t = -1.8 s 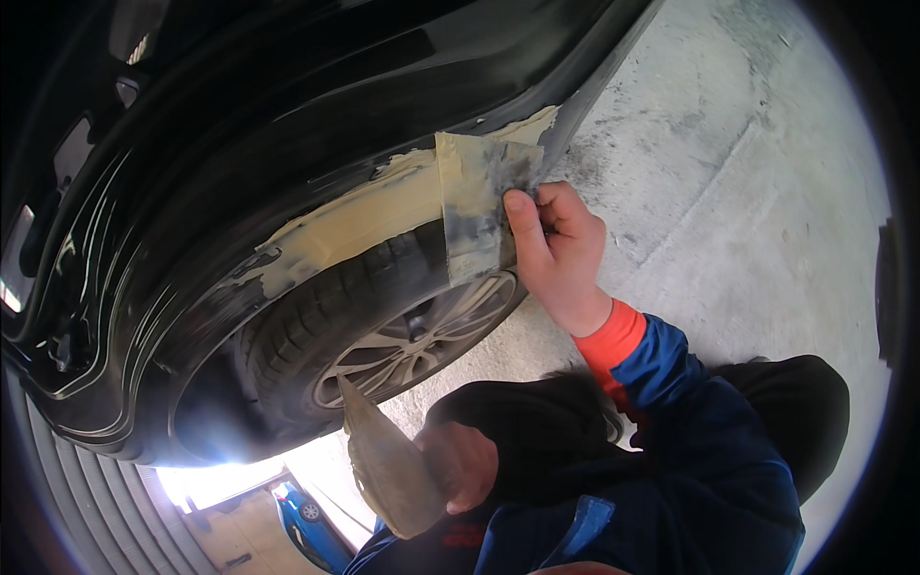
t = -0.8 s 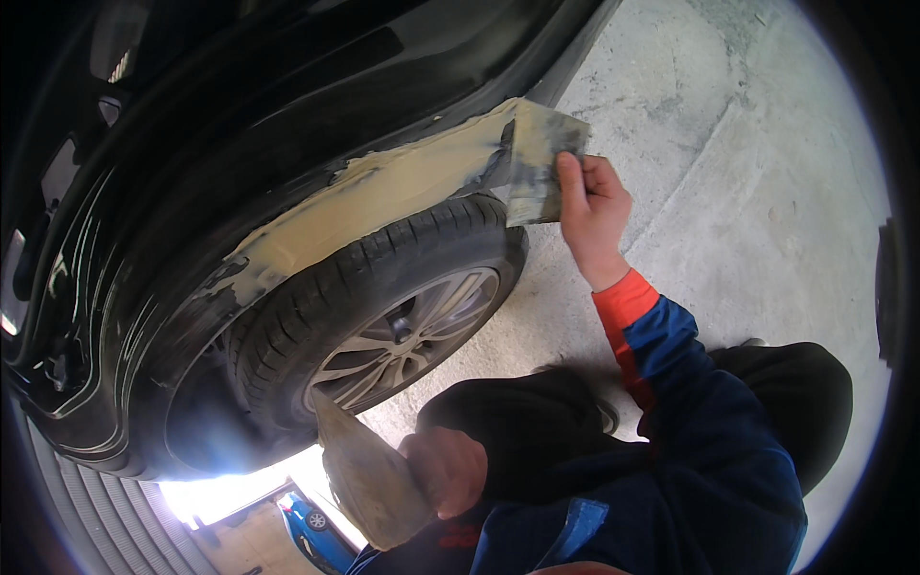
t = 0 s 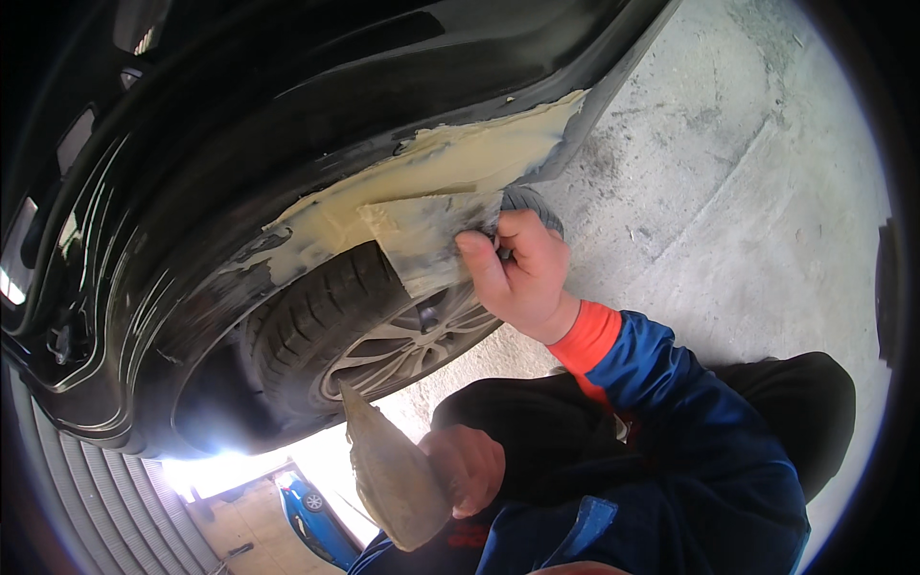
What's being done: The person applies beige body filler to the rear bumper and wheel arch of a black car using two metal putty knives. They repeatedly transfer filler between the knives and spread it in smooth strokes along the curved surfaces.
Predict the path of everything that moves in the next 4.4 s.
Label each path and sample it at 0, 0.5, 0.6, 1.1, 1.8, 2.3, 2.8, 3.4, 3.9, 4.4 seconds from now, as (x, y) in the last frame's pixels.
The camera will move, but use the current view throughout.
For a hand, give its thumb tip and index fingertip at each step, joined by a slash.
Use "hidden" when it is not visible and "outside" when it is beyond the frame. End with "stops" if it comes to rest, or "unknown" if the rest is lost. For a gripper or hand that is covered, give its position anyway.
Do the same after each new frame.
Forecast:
flat rectangular metal spreader: (431, 239) (496, 208) (505, 207) (562, 177) (581, 276) hidden hidden hidden hidden hidden
triangular putty knife with handle: (392, 474) (399, 478) (402, 477) (408, 471) (625, 432) hidden hidden hidden hidden hidden
left hand: (437, 508)/(455, 511) (447, 509)/(467, 510) (451, 508)/(471, 509) (455, 502)/(480, 503) (543, 466)/(612, 484) unknown
right hand: (446, 243)/(487, 239) (509, 208)/(537, 208) (518, 203)/(544, 204) (577, 176)/(587, 186) (554, 273)/(534, 349) unknown

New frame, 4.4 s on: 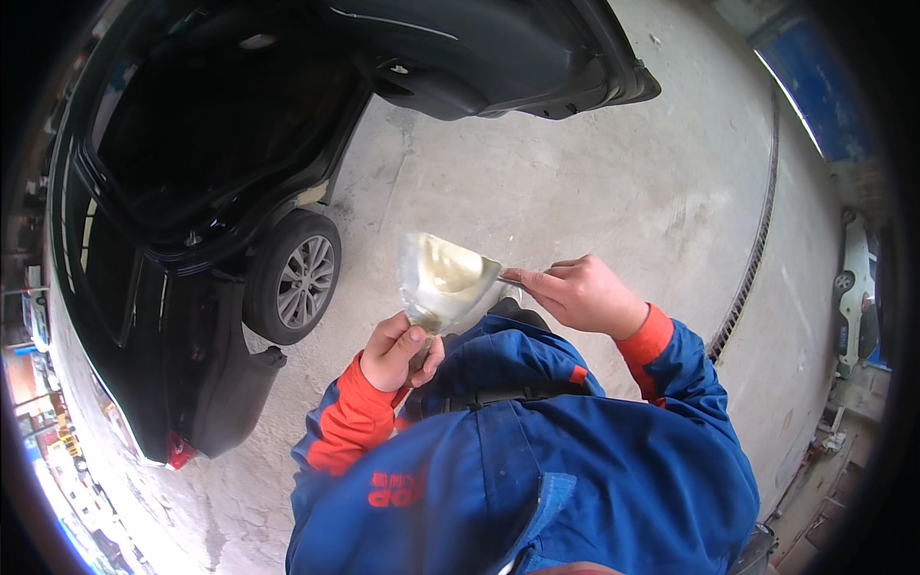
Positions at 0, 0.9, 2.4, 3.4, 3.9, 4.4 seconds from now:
flat rectangular metal spreader: (512, 282) (623, 143) (394, 248) (562, 213) (575, 131) (487, 162)
triangular putty knife with handle: (441, 285) (460, 286) (364, 479) (496, 204) (442, 129) (365, 39)
black rear car door: (496, 55) (510, 54) (317, 152) (279, 148) stops
left hand: (413, 327)/(443, 315) (462, 328)/(476, 322) (384, 503)/(393, 482) (504, 247)/(514, 235) (443, 154)/(483, 181) (373, 89)/(387, 84)
right hand: (544, 288)/(516, 271) (637, 140)/(644, 146) (400, 242)/(383, 244) (584, 236)/(573, 216) (589, 142)/(579, 126) (496, 160)/(487, 157)

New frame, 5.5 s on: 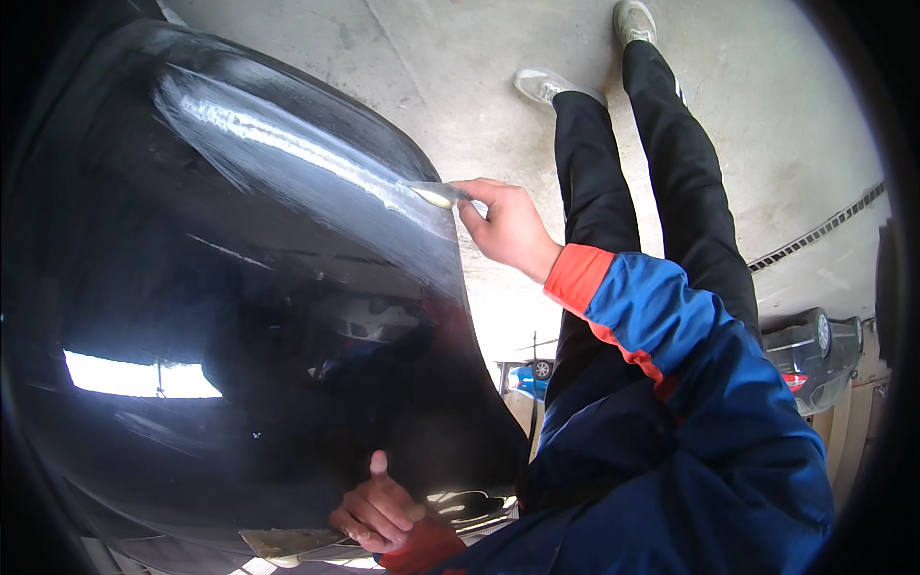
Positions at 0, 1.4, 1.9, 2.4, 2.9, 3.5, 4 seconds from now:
flat rectangular metal spreader: (438, 193) (395, 221) (432, 276) hidden hidden (427, 193) (390, 165)
triangular putty knife with handle: (290, 543) (284, 554) (322, 514) (539, 563) outside (267, 550) (256, 520)
left hand: (363, 538)/(364, 534) (361, 548)/(360, 541) (367, 547)/(412, 506) outside/(580, 566) outside (312, 574)/(291, 534) (301, 538)/(301, 523)
right hand: (468, 207)/(449, 189) (427, 249)/(402, 220) (483, 302)/(439, 276) unknown

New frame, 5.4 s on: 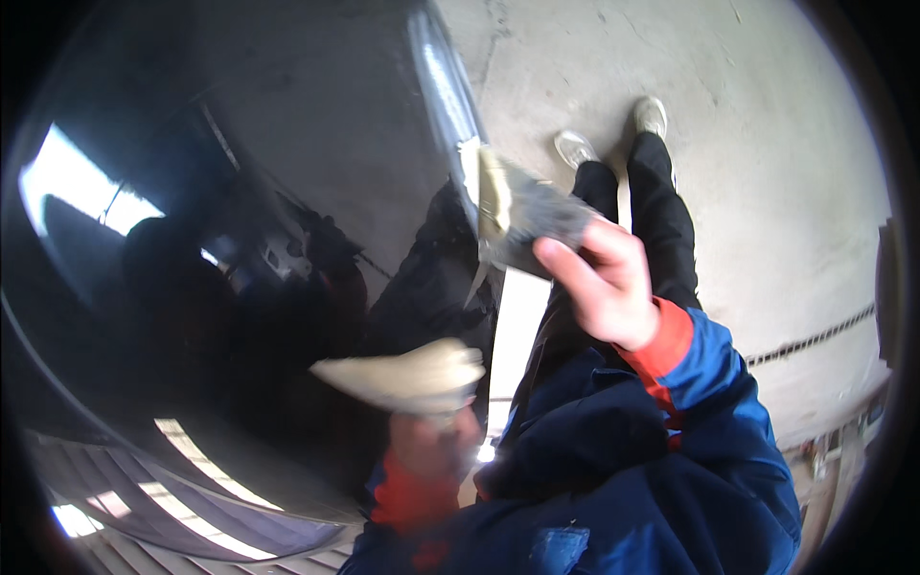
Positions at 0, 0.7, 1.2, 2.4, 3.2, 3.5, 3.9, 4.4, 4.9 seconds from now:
flat rectangular metal spreader: (528, 216) (722, 406) (652, 455) (459, 115) (466, 133) (468, 159) (491, 133) (453, 134) (466, 95)
triangular putty knife with handle: (410, 379) (488, 399) (513, 357) (272, 444) (270, 450) (266, 453) (263, 449) (267, 451) (263, 439)
left hand: (425, 431)/(456, 392) (485, 474)/(532, 457) (521, 495)/(589, 393) (335, 461)/(366, 468) (346, 467)/(353, 454) (342, 473)/(353, 459) (326, 462)/(354, 467) (339, 465)/(368, 476) (319, 447)/(356, 467)
right hand: (544, 249)/(523, 225) (741, 405)/(748, 424) (658, 490)/(634, 486) (472, 147)/(466, 119) (479, 164)/(471, 135) (492, 180)/(479, 146) (500, 146)/(498, 130) (471, 168)/(461, 133) (483, 119)/(477, 92)

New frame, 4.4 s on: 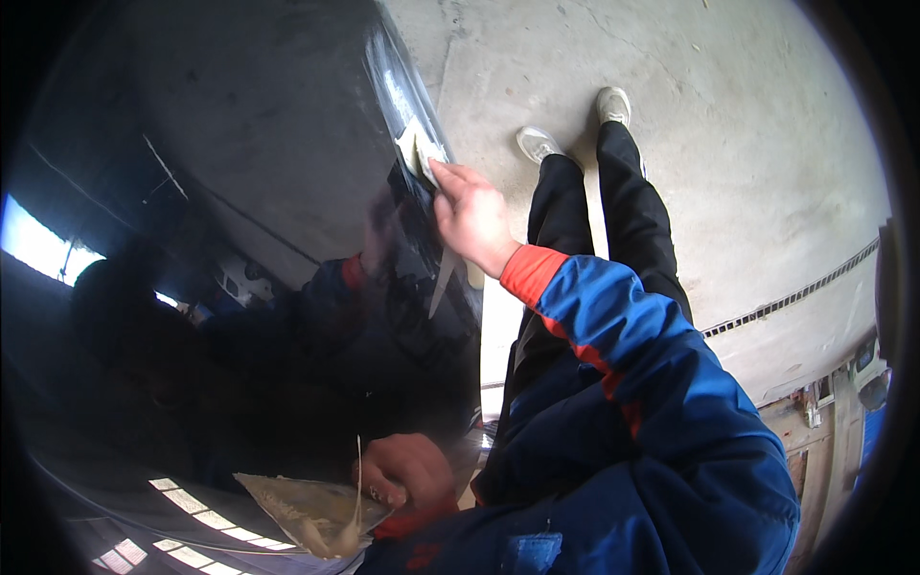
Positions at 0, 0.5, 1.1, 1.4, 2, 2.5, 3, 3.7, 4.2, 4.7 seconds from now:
flat rectangular metal spreader: (425, 164) (436, 124) (402, 146) (397, 81) (447, 137) outside hidden outside outside outside
triangular putty knife with handle: (319, 513) (314, 505) (313, 499) (315, 500) (372, 520) outside outside outside outside (700, 553)
left hand: (385, 510)/(413, 513) (365, 499)/(401, 509) (365, 493)/(397, 504) (352, 508)/(388, 485) (413, 518)/(431, 516) outside outside outside outside (663, 532)/outside
right hand: (446, 197)/(433, 162) (455, 148)/(446, 118) (434, 175)/(414, 139) (419, 117)/(410, 84) (486, 173)/(459, 144) outside unknown

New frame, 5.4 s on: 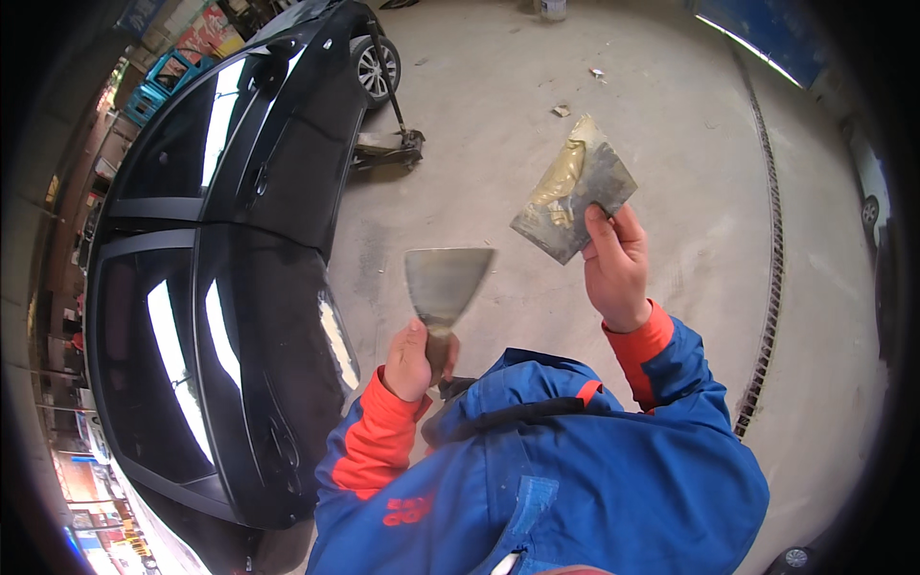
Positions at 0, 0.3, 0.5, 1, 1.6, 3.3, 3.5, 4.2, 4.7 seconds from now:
flat rectangular metal spreader: (575, 193) (562, 232) (533, 265) (524, 308) (446, 287) (468, 336) (509, 230) (461, 320) (488, 318)
triangular putty knife with handle: (446, 287) (510, 292) (497, 294) (462, 316) (406, 363) (417, 313) (391, 336) (432, 340) (389, 315)
left hand: (415, 316)/(452, 343) (471, 311)/(498, 342) (461, 316)/(495, 344) (421, 334)/(460, 363) (422, 418)/(421, 429) (384, 332)/(441, 329) (356, 380)/(417, 381) (407, 373)/(438, 385) (405, 370)/(427, 363)
right hand: (592, 208)/(579, 188) (562, 261)/(547, 238) (547, 280)/(520, 254) (555, 321)/(519, 303) (466, 284)/(439, 264) (485, 323)/(458, 304) (527, 256)/(516, 242) (511, 331)/(461, 321) (496, 309)/(484, 305)

